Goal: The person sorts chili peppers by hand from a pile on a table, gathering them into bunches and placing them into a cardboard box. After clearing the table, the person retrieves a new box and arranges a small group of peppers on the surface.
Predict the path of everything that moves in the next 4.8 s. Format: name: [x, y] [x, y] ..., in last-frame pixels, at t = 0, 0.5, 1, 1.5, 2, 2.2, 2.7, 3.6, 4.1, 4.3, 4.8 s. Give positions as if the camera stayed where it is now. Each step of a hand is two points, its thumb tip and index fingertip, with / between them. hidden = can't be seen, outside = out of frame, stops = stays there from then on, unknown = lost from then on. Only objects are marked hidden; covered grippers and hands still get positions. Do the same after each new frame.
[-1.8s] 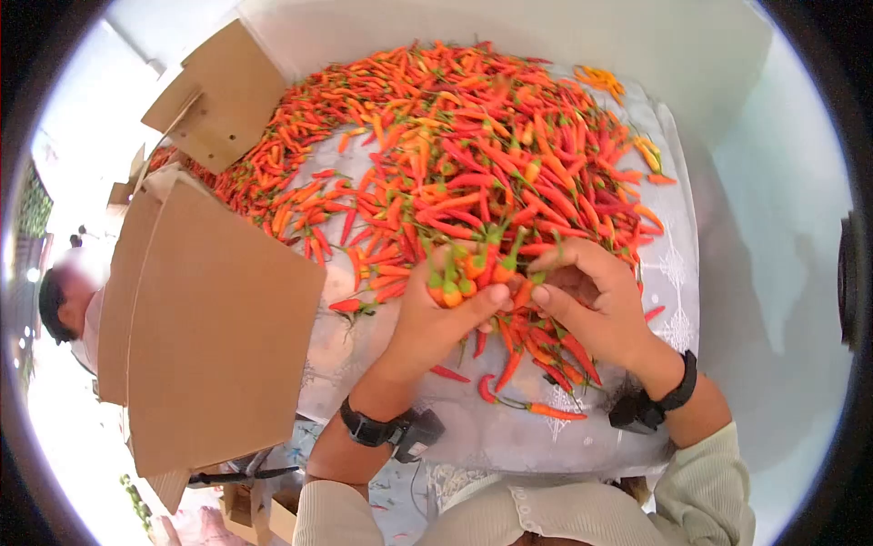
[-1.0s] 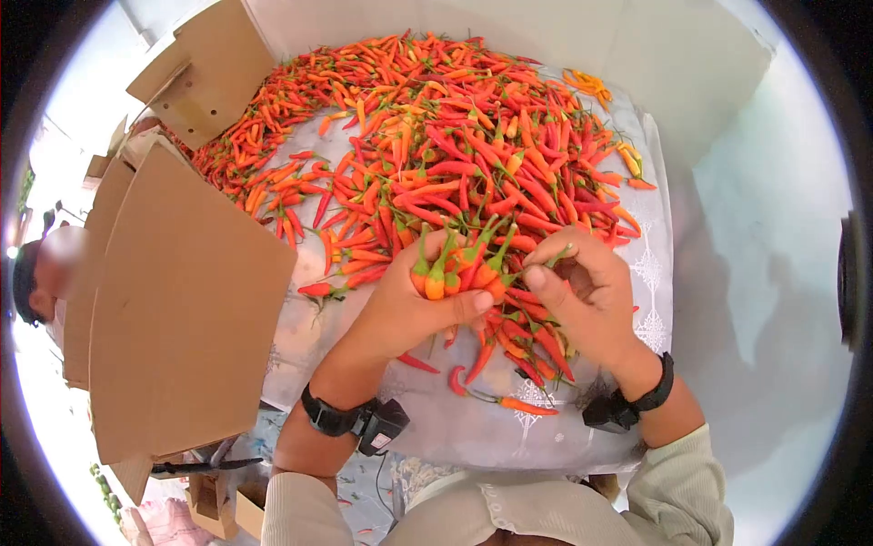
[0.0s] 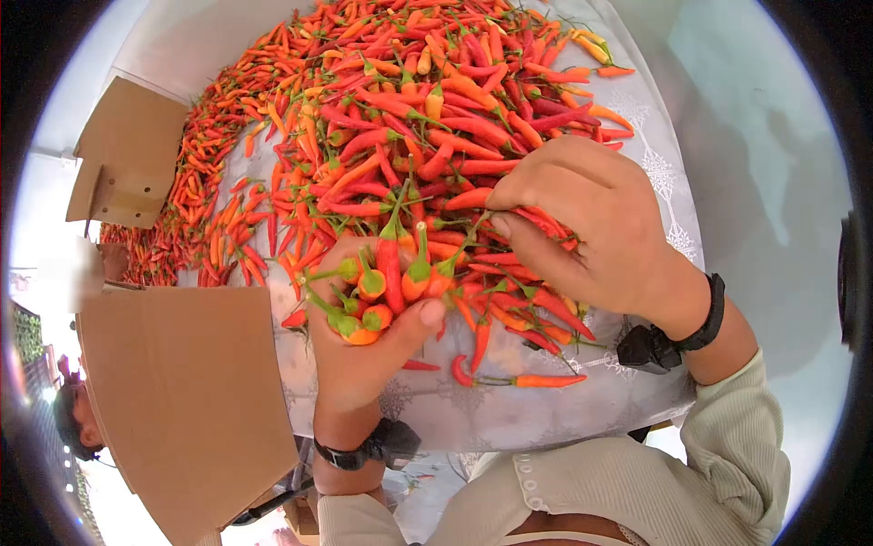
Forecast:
bunch of orange and red chili peppers: [391, 287] [404, 292] [387, 273] [368, 250] [411, 282] [403, 279] hidden hidden hidden hidden hidden
left hand: [444, 305]/[404, 260] [451, 306]/[411, 262] [435, 287]/[399, 239] [386, 263]/[398, 236] [451, 298]/[439, 254] [443, 293]/[419, 243] unknown
right hand: [513, 219]/[515, 202] [522, 211]/[523, 206] [519, 222]/[520, 230] [580, 79]/[574, 54] [473, 269]/[480, 258] [495, 203]/[501, 205] [499, 214]/[489, 187] [523, 240]/[527, 226] [484, 265]/[494, 246] [478, 255]/[490, 237] [578, 79]/[577, 76]

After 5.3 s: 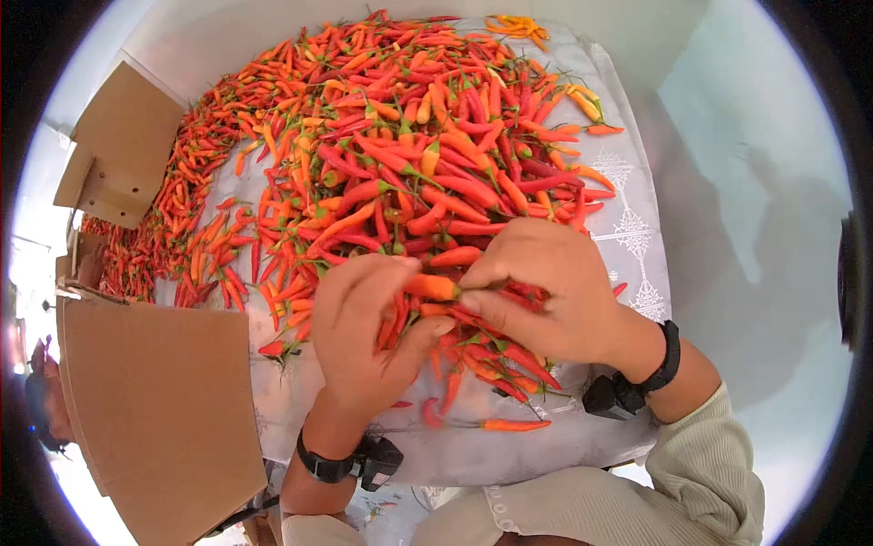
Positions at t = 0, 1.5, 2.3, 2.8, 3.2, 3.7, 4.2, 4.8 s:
small bunch of orange chili peppers: hidden hidden [514, 213] [505, 230] [493, 253] [552, 208] [497, 309] [541, 239]
long orange-red chili pepper: [426, 287] [410, 191] stops
left hand: [447, 317]/[409, 267] [441, 313]/[419, 284] [440, 333]/[425, 311] [411, 305]/[390, 292] [429, 308]/[427, 291] [426, 308]/[425, 289] [446, 333]/[435, 311] [405, 293]/[395, 286]
right hand: [477, 297]/[474, 287] [465, 313]/[466, 279] [531, 193]/[507, 172] [498, 234]/[490, 193] [476, 263]/[477, 249] [525, 203]/[518, 187] [450, 356]/[454, 304] [497, 249]/[499, 239]

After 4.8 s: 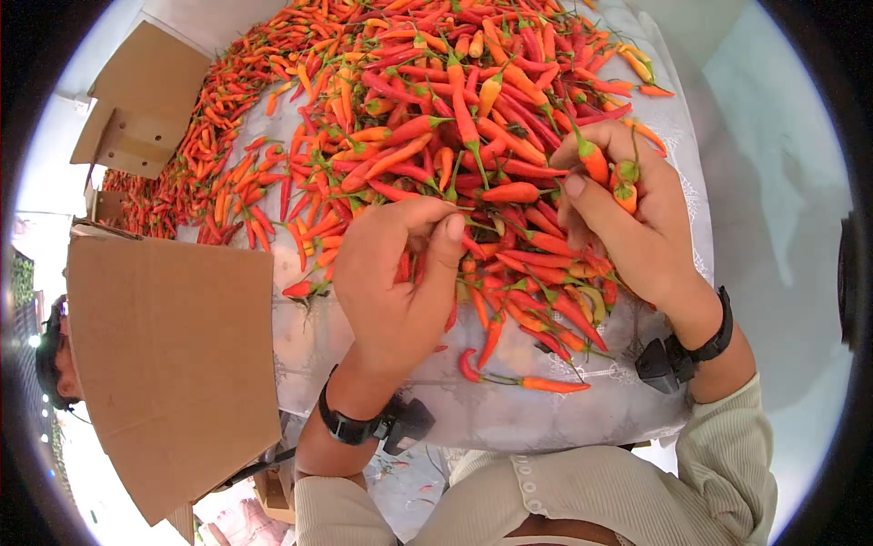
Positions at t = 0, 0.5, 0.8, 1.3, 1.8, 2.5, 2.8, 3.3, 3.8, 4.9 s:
small bunch of orange chili peppers: [610, 175] [559, 251] [597, 186] [562, 221] [568, 212] [607, 191] [563, 254] [573, 254] [624, 155] [543, 70]
bunch of red-orange chili peppers: hidden hidden hidden hidden hidden hidden hidden hidden [313, 234] [339, 216]
long orange-red chili pepper: [464, 115] [464, 115] [464, 115] [464, 115] [464, 115] [492, 177] [504, 266] [483, 265] hidden hidden
left hand: [457, 222]/[445, 214] [460, 215]/[440, 203] [450, 212]/[430, 202] [508, 271]/[491, 251] [511, 269]/[490, 254] [456, 235]/[440, 229] [467, 292]/[441, 287] [498, 278]/[471, 246] [353, 191]/[339, 190] [364, 186]/[354, 188]
right hand: [563, 180]/[564, 171] [545, 261]/[549, 232] [555, 185]/[554, 196] [522, 230]/[519, 237] [522, 231]/[526, 211] [550, 194]/[551, 153] [513, 276]/[506, 239] [513, 263]/[509, 232] [575, 147]/[577, 133] [486, 65]/[517, 61]

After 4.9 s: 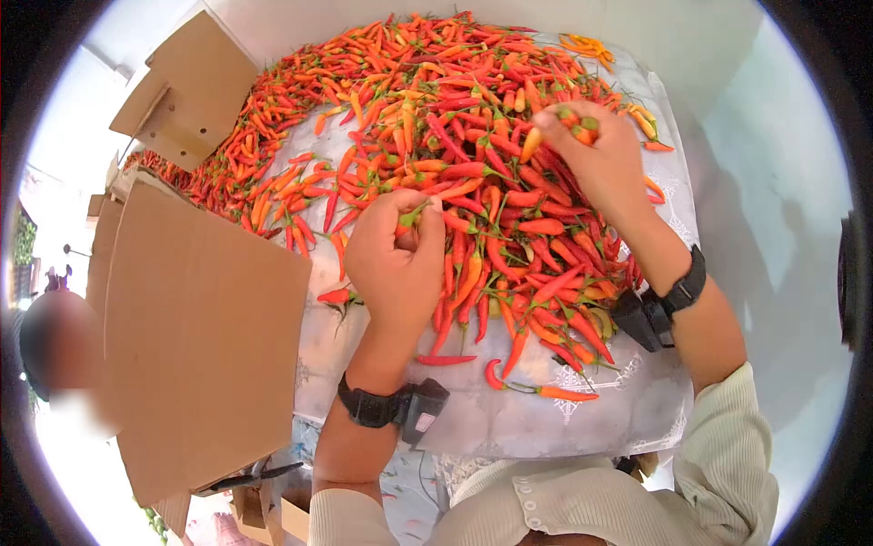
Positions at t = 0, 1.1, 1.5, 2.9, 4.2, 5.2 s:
small bunch of orange chili peppers: [576, 128] [611, 197] [640, 185] [613, 221] [601, 219] [608, 213]
bunch of red-orange chili peppers: [405, 225] [314, 216] [321, 208] [384, 245] [450, 268] [454, 287]
left hand: [431, 203]/[421, 204] [322, 180]/[318, 180] [336, 180]/[328, 182] [414, 236]/[405, 225] [477, 287]/[457, 261] [459, 294]/[453, 272]
right hand: [536, 121]/[555, 119] [579, 195]/[585, 198] [605, 178]/[609, 183] [591, 239]/[607, 223] [568, 238]/[584, 206] [580, 217]/[592, 202]

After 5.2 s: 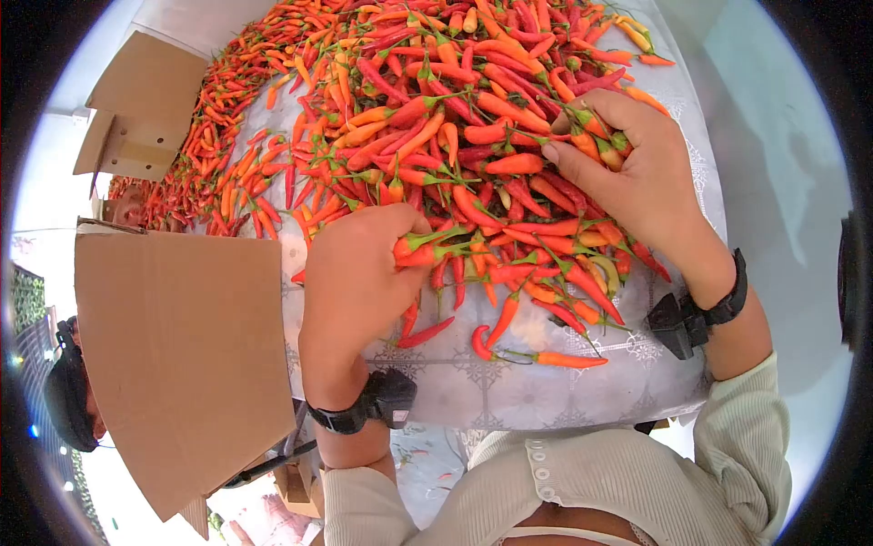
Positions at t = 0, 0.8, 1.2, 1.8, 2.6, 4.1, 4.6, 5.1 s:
small bunch of orange chili peppers: [599, 139] [559, 231] [555, 227] [574, 183] [549, 235] [578, 207] [573, 192] [576, 203]
bunch of red-orange chili peppers: [417, 251] [392, 244] [441, 259] [437, 229] [317, 225] [382, 219] [387, 221] [389, 216]
left hand: [426, 258]/[414, 234] [481, 265]/[456, 222] [511, 288]/[483, 246] [474, 225]/[444, 214] [329, 204]/[354, 196] [439, 210]/[438, 181] [416, 203]/[445, 198] [401, 194]/[439, 207]
right hand: [562, 147]/[575, 127] [512, 270]/[533, 238] [512, 266]/[536, 248] [540, 191]/[546, 173] [538, 252]/[536, 229] [526, 249]/[534, 219] [518, 213]/[520, 195] [555, 232]/[561, 204]

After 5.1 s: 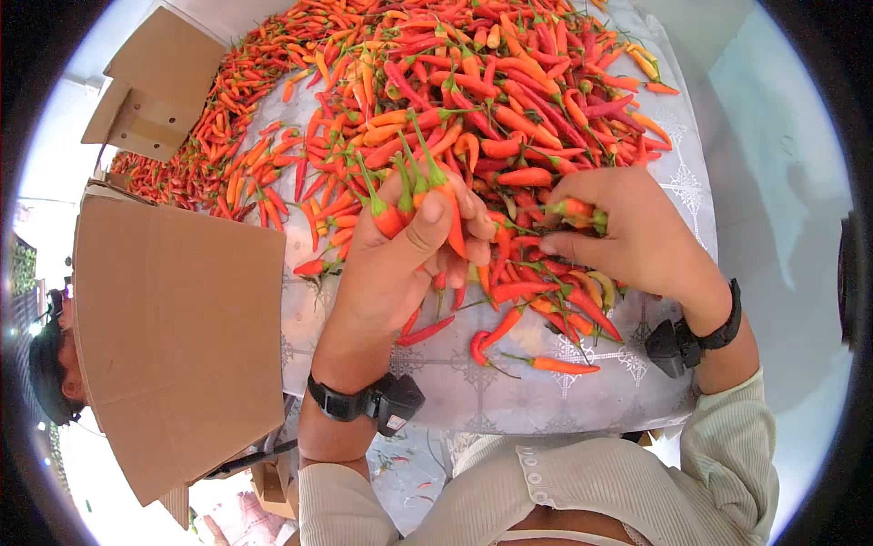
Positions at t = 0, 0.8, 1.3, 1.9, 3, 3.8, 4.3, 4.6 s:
small bunch of orange chili peppers: [580, 214] [604, 167] [614, 155] [577, 283] [609, 196] [577, 203] [577, 193] [608, 162]
bunch of red-orange chili peppers: [413, 209] [404, 209] [409, 203] [448, 217] [377, 196] [397, 198] [378, 191] [371, 190]
left hand: [429, 188]/[458, 206] [450, 202]/[450, 188] [451, 196]/[454, 188] [490, 209]/[493, 201] [420, 184]/[428, 168] [445, 221]/[441, 175] [420, 189]/[429, 174] [408, 186]/[420, 174]
right hand: [559, 240]/[566, 215] [553, 188]/[555, 184] [572, 168]/[558, 165] [549, 251]/[529, 230] [554, 199]/[559, 214] [561, 217]/[578, 199] [550, 201]/[558, 177] [563, 159]/[578, 140]

